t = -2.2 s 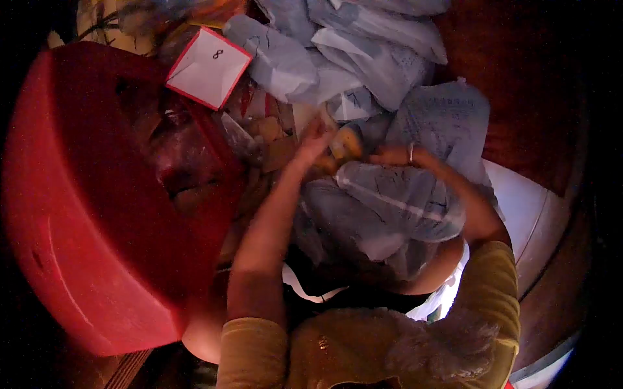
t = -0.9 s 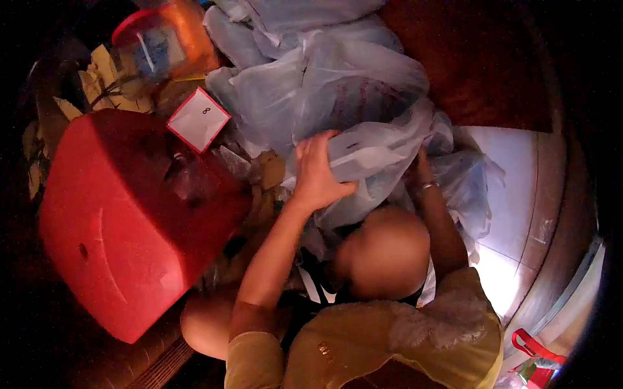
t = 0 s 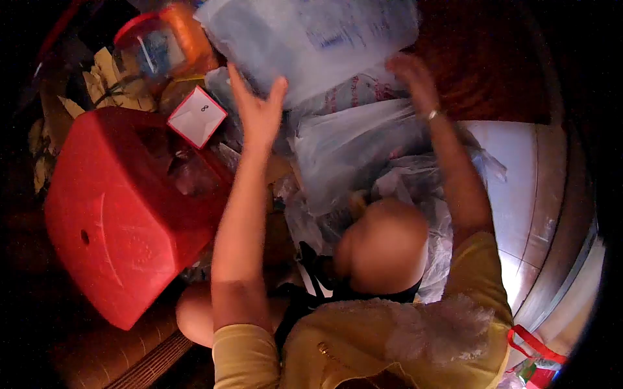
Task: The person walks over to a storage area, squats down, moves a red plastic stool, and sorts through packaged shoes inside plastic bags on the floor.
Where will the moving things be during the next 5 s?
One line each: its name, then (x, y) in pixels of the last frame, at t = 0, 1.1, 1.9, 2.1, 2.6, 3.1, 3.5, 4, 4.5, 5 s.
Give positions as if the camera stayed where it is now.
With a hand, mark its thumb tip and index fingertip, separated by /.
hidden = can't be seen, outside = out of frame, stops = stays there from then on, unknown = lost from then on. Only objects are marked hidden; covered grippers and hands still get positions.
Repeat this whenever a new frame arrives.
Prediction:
white shoe bag with blue text: (311, 44) (275, 60) stops
white shoe bag with black marking: hidden (423, 182) (427, 186) (422, 187) (424, 147) (351, 63) (353, 84) (367, 107) stops
yellow-soled shoes in clear packet: (323, 160) (323, 160) (323, 160) (323, 160) (338, 180) (290, 147) (298, 147) (313, 154) (301, 158) (287, 163)
left hand: (289, 86)/(234, 68) (317, 128)/(294, 105) (359, 206)/(357, 187) (358, 206)/(355, 186) (345, 148)/(328, 115) (241, 116)/(235, 112) (271, 142)/(280, 139) (303, 140)/(300, 136) (293, 141)/(287, 135) (268, 174)/(256, 153)
right hand: (397, 75)/(397, 60) (429, 142)/(443, 128) (437, 188)/(452, 186) (438, 184)/(449, 184) (486, 146)/(476, 133) (416, 52)/(404, 50) (396, 108)/(389, 109) (392, 143)/(388, 141) (377, 179)/(371, 179) (386, 209)/(387, 196)

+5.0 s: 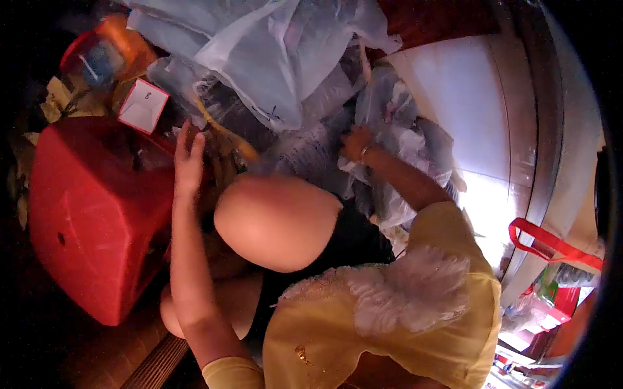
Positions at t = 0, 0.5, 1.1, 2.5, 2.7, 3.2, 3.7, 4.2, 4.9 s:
white shoe bag with red print: (385, 122) (393, 159) (337, 109) (302, 36) (302, 36) (302, 36) hidden hidden hidden
white shoe bag with loop handles: hidden hidden hidden hidden (284, 198) (284, 198) (283, 209) (297, 221) (318, 267)
left hand: (204, 136)/(193, 121) (216, 181)/(217, 162) (217, 182)/(216, 163) (93, 284)/(59, 254) (101, 295)/(54, 255) (116, 295)/(53, 254) (116, 293)/(76, 276) (116, 291)/(92, 288) (320, 220)/(284, 226)
right hand: (345, 150)/(343, 137) (399, 136)/(391, 128) (359, 65)/(352, 49) (76, 255)/(49, 209) (145, 296)/(110, 250) (350, 246)/(350, 238) (331, 193)/(324, 193) (351, 172)/(335, 169) (368, 224)/(354, 221)

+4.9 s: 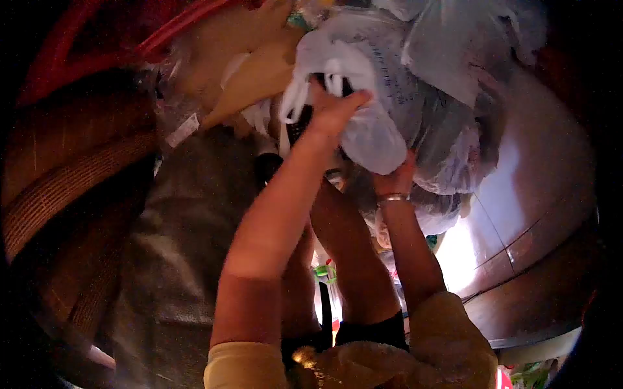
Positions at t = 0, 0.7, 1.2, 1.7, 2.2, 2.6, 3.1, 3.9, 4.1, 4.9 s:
white shoe bag with loop handles: (360, 122) (371, 186) hidden hidden hidden hidden hidden hidden hidden hidden
white bag with blue and red logo: hidden hidden (246, 102) (396, 160) (474, 142) (431, 74) stops
left hand: (367, 95)/(314, 79) (260, 264)/(215, 175) (143, 160)/(125, 123) (299, 141)/(306, 150) (503, 124)/(500, 94) (341, 131)/(341, 115) (297, 138)/(295, 130) (298, 126)/(295, 114) (358, 151)/(357, 135) (410, 203)/(415, 181)
right hand: (401, 146)/(385, 134) (381, 165)/(375, 146) (275, 230)/(276, 213) (439, 245)/(446, 237) (401, 214)/(403, 201) (327, 131)/(338, 117) (327, 96)/(347, 85) (368, 110)/(373, 88) (369, 106)/(368, 84) (407, 103)/(411, 88)

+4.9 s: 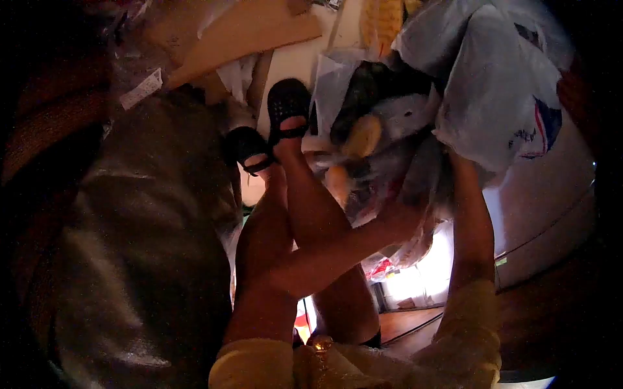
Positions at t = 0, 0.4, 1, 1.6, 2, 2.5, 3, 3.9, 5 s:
white bag holding camouflage shoes: (350, 92) (340, 90) (357, 103) (391, 145) (374, 137) (377, 170) (376, 196) (321, 49) (219, 52)
camouflage shoe: (360, 97) hidden hidden hidden hidden hidden hidden (310, 138) (326, 86)
left hand: (416, 218)/(425, 195) (409, 210)/(412, 191) (349, 145)/(344, 129) (353, 165)/(352, 135) (370, 157)/(351, 119) (379, 236)/(357, 207) (395, 333)/(365, 321) outside unknown
right hand: (438, 106)/(446, 90) (351, 75)/(366, 56) (373, 95)/(380, 81) (416, 144)/(431, 139) (405, 145)/(420, 134) (458, 200)/(460, 218) (503, 304)/(493, 316) (384, 379)/(428, 311) (296, 297)/(284, 244)

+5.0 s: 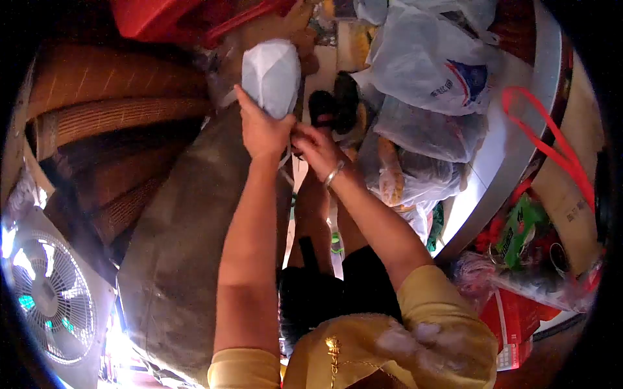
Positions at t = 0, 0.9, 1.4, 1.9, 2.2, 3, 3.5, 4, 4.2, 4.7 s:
white bag holding camouflage shoes: (271, 80) (459, 49) (422, 132) stops
yellow-soled boots in red-printed bag: hidden hidden hidden (391, 193) (391, 193) (391, 193) (398, 199) (414, 190) (410, 193) (388, 195)
flat white shoe bag: hidden hidden hidden (373, 228) (362, 203) (364, 186) (377, 200) (391, 209) (383, 208) (364, 206)
left hand: (291, 114)/(235, 89) (468, 80)/(452, 58) (410, 283)/(417, 280) (351, 348)/(354, 349) (335, 338)/(343, 339) (346, 183)/(347, 176) (370, 175)/(369, 168) (354, 166)/(363, 159) (354, 170)/(356, 155) (357, 170)/(354, 157)
right hand: (296, 137)/(294, 123) (402, 134)/(392, 122) (419, 218)/(418, 206) (394, 218)/(398, 207) (365, 204)/(365, 199) (371, 188)/(369, 183) (382, 194)/(384, 190) (383, 196)/(381, 187) (362, 174)/(357, 168) (415, 193)/(416, 185)

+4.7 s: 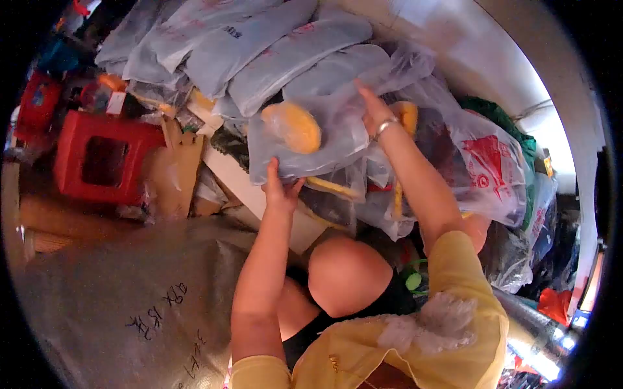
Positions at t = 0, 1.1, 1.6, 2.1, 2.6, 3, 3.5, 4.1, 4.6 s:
yellow-soled boots in red-printed bag: (321, 122) (386, 133) (373, 124) (365, 126) (370, 133) (418, 143) (239, 118) (262, 166) (254, 86)
flat white shoe bag: (277, 160) (253, 127) stops
small white shoe bag: (336, 70) (340, 75) (289, 55) (283, 61) (307, 100) stops
left hand: (271, 159)/(277, 161) (320, 124)/(316, 95) (278, 77)/(258, 68) (227, 84)/(228, 85) (288, 154)/(295, 160) (348, 161)/(363, 161) (224, 227)/(202, 203) (177, 245)/(160, 229) (171, 252)/(144, 239)
right hand: (362, 86)/(362, 85) (407, 112)/(416, 101) (405, 117)/(416, 106) (403, 117)/(413, 106) (392, 102)/(391, 99) (452, 103)/(439, 101) (308, 113)/(308, 51) (266, 195)/(261, 184) (273, 26)/(275, 34)

